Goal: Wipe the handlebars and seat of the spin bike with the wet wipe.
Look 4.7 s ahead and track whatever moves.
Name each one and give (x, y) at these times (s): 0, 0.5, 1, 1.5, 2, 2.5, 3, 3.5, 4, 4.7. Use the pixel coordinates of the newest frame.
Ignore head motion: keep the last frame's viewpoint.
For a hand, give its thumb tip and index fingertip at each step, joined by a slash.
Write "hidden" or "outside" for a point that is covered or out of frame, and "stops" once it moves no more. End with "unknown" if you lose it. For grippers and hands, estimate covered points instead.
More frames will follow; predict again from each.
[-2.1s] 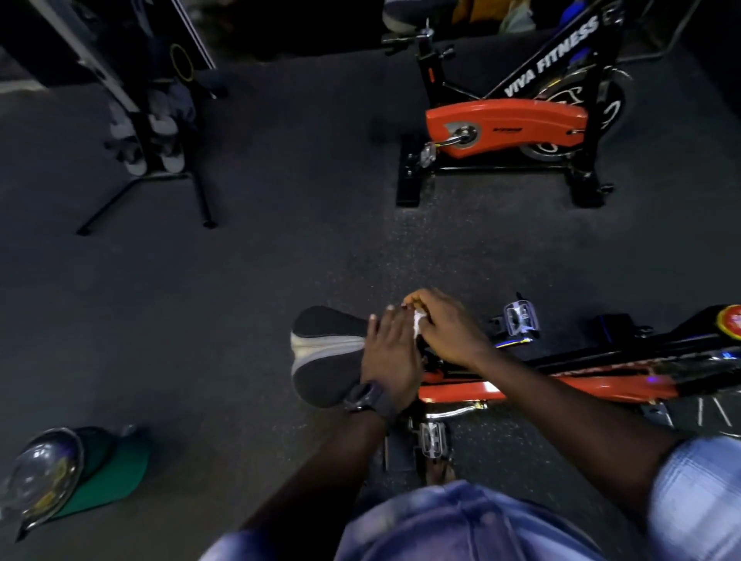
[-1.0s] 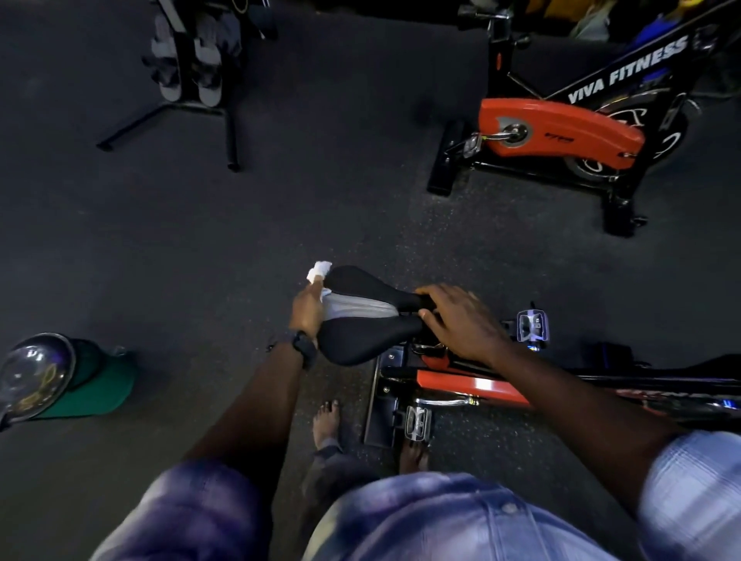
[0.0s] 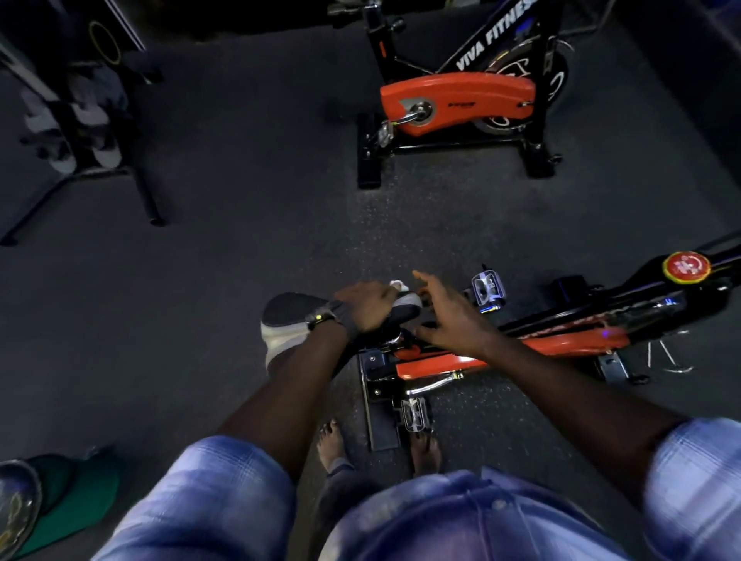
white wet wipe: (398, 287) (436, 319) (336, 347) (307, 399) (302, 381) (311, 329) (313, 332) (210, 295) (115, 75) outside
left hand: (399, 281)/(400, 291) (431, 321)/(425, 314) (337, 380)/(341, 375) (298, 386)/(286, 352) (318, 352)/(274, 340) (320, 309)/(293, 279) (325, 366)/(322, 332) (168, 280)/(197, 284) (89, 73)/(94, 47) outside
right hand: (411, 331)/(417, 272) (451, 319)/(448, 273) (418, 309)/(408, 266) (415, 307)/(394, 268) (400, 315)/(372, 280) (368, 323)/(351, 304) (328, 326)/(320, 309) (263, 288)/(257, 272) (172, 92)/(172, 76) outside

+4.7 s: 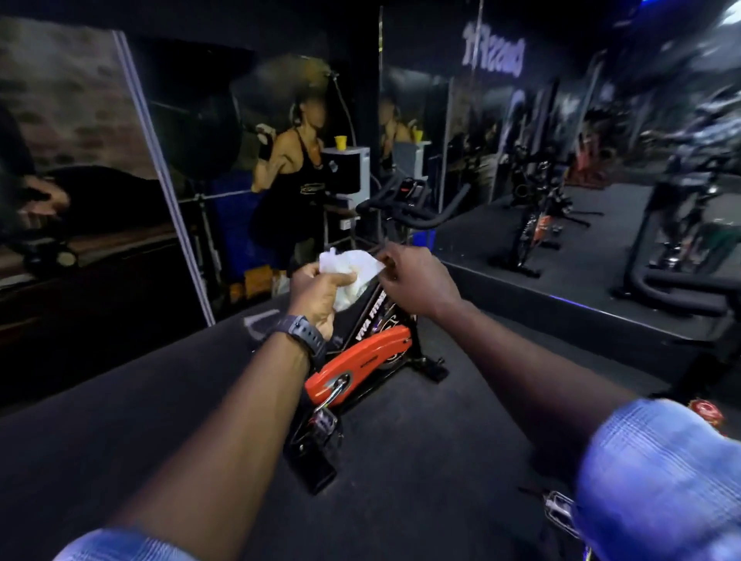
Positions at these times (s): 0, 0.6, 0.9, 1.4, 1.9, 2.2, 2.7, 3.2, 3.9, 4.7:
white wet wipe: (351, 274) (407, 225) (421, 205) (441, 194) (462, 193) (462, 193) (464, 199) (466, 193) stops
left hand: (357, 279)/(351, 269) (411, 227)/(409, 220) (421, 206)/(425, 208) (435, 187)/(438, 194) (459, 183)/(456, 191) (454, 183)/(456, 182) (458, 185)/(460, 186) (470, 193)/(464, 190) (466, 184)/(465, 196) (462, 190)/(461, 194)
right hand: (380, 273)/(377, 265) (438, 225)/(437, 221) (444, 212)/(447, 210) (454, 198)/(457, 196) (476, 192)/(476, 190) (480, 188)/(478, 186) (472, 190)/(467, 188) stops

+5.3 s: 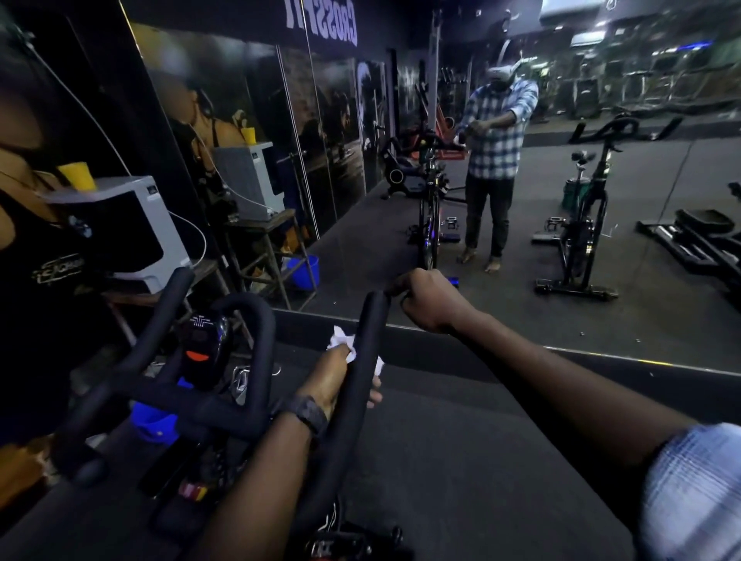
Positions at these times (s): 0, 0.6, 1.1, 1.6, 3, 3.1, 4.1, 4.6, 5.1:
white wet wipe: (346, 346) (380, 364) (372, 350) (375, 360) (345, 442) (337, 482) (361, 339) (336, 478) (308, 516)
left hand: (356, 336)/(381, 371) (384, 365)/(388, 377) (371, 381)/(356, 332) (371, 397)/(378, 374) (326, 478)/(333, 418) (304, 540)/(326, 461) (363, 319)/(370, 350) (311, 541)/(338, 471) (299, 517)/(295, 498)
right hand: (408, 298)/(391, 295) (393, 307)/(377, 294) (389, 308)/(373, 296) (404, 315)/(372, 294) (382, 349)/(365, 316) (380, 349)/(366, 319) (379, 357)/(374, 309) (347, 414)/(328, 371) (307, 458)/(297, 428)

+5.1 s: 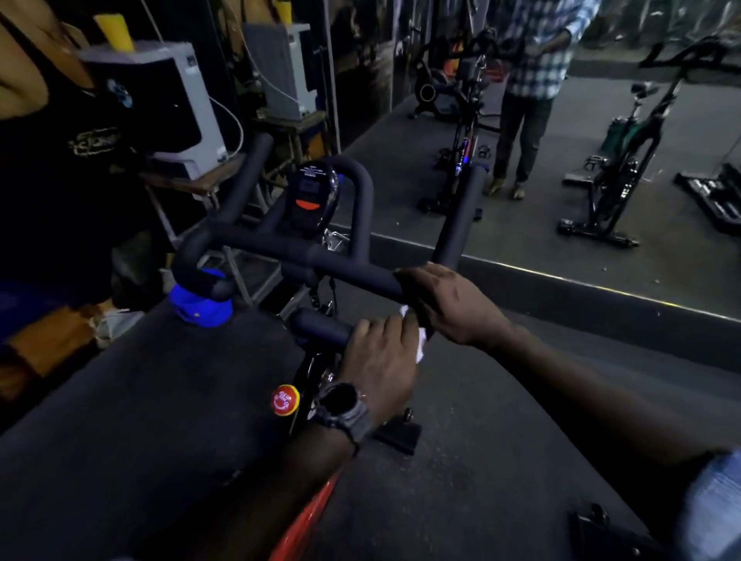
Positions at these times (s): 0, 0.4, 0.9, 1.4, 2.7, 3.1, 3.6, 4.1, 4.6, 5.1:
white wet wipe: (417, 335) (369, 349) (316, 327) (391, 370) (369, 262) (376, 295) (400, 277) (310, 254) (341, 274) (288, 245)
left hand: (413, 333)/(402, 324) (372, 331)/(363, 344) (335, 332)/(328, 294) (397, 355)/(401, 320) (415, 283)/(410, 282) (386, 275)/(393, 241) (435, 293)/(424, 293) (305, 247)/(290, 240) (342, 289)/(335, 270) (286, 251)/(284, 246)
right hand: (413, 296)/(401, 274) (412, 304)/(401, 277) (430, 312)/(413, 282) (437, 289)/(421, 269) (443, 246)/(432, 237) (445, 253)/(426, 240) (447, 259)/(428, 243) (360, 274)/(366, 261) (359, 237)/(357, 234) (302, 272)/(303, 255)

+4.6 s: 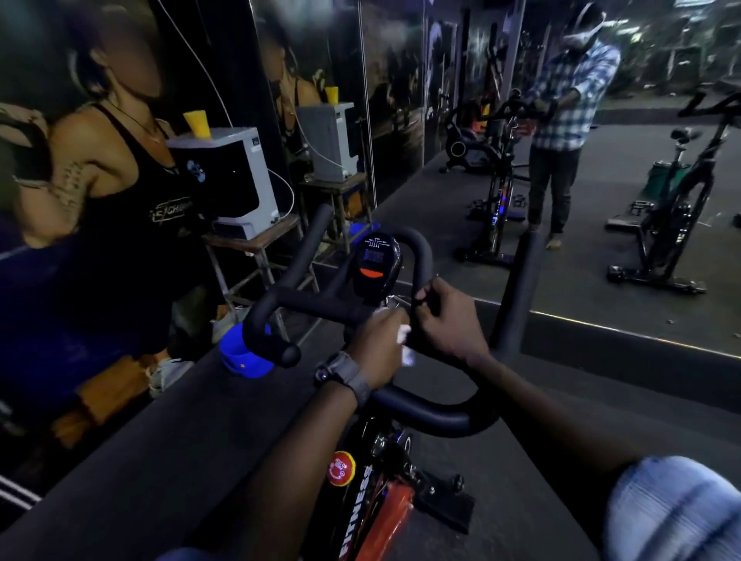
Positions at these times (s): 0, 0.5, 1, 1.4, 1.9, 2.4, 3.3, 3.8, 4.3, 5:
white wet wipe: (403, 340) (351, 311) (323, 289) (336, 275) (335, 276) (344, 283) (338, 262) (336, 262) (347, 252) (350, 265)
left hand: (405, 356)/(397, 337) (349, 317)/(347, 312) (318, 293)/(318, 283) (331, 277)/(332, 276) (329, 282)/(327, 277) (333, 295)/(348, 289) (347, 252)/(329, 259) (342, 238)/(348, 259) (351, 250)/(343, 272) (347, 282)/(356, 271)
right hand: (422, 305)/(419, 301) (365, 338)/(365, 322) (368, 309)/(375, 305) (367, 309)/(375, 304) (369, 312)/(374, 305) (368, 310)/(375, 304) (374, 316)/(374, 302) (374, 315)/(375, 302) (376, 316)/(377, 302) (372, 311)/(376, 299)

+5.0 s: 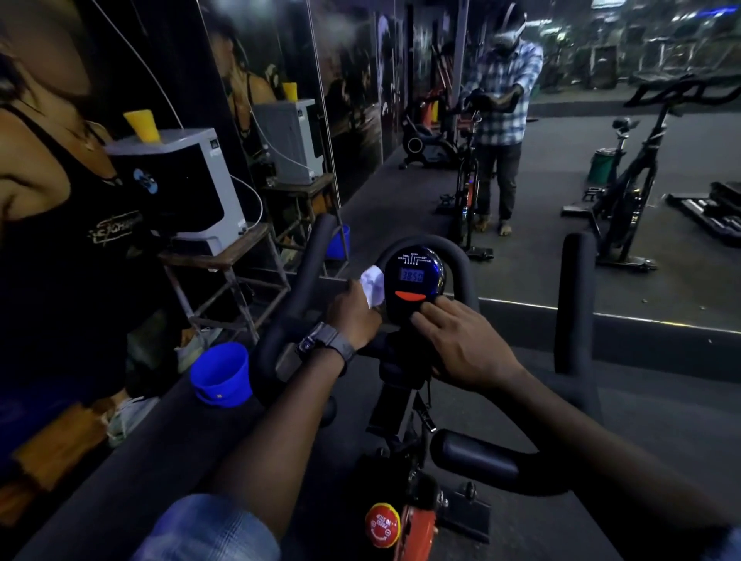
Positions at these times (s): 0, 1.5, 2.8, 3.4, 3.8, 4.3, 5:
white wet wipe: (372, 286) (423, 226) (456, 258) (413, 241) (378, 301) (428, 299) (420, 290)
left hand: (371, 307)/(379, 291) (435, 227)/(432, 250) (467, 244)/(445, 250) (405, 244)/(420, 247) (393, 260)/(418, 278) (434, 331)/(444, 290) (413, 337)/(399, 288)
right hand: (419, 343)/(420, 328) (459, 323)/(477, 306) (537, 298)/(543, 289) (508, 296)/(513, 289) (503, 298)/(511, 296) (500, 299)/(506, 297) (437, 328)/(443, 320)

